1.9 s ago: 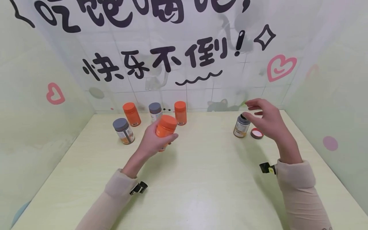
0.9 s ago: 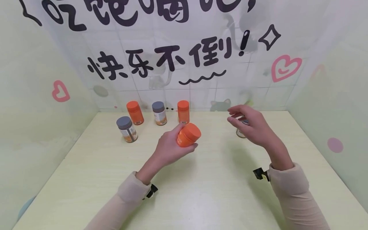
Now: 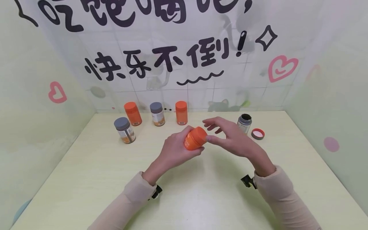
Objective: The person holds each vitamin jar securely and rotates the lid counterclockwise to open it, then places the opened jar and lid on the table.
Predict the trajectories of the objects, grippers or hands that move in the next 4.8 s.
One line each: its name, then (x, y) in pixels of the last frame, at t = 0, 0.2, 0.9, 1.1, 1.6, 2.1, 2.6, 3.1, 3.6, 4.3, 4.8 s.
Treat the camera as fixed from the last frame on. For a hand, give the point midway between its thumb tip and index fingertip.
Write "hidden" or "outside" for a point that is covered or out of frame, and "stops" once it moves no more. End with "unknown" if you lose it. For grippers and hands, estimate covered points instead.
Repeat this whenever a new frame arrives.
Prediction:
right hand: (199, 130) (196, 132) (198, 141) (197, 141) (195, 141) (195, 142) (193, 142) (193, 141) (199, 142) stops

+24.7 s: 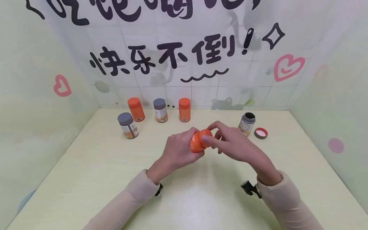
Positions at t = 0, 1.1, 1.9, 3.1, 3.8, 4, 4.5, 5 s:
orange vitamin jar: (195, 144) (196, 145) (196, 145) (196, 145) (197, 145) (197, 145) (196, 143) (191, 134)
orange jar lid: (206, 137) (207, 138) (208, 138) (208, 139) (208, 139) (209, 139) (210, 137) (215, 132)
left hand: (196, 143) (197, 144) (197, 144) (197, 145) (197, 145) (197, 145) (196, 143) (196, 134)

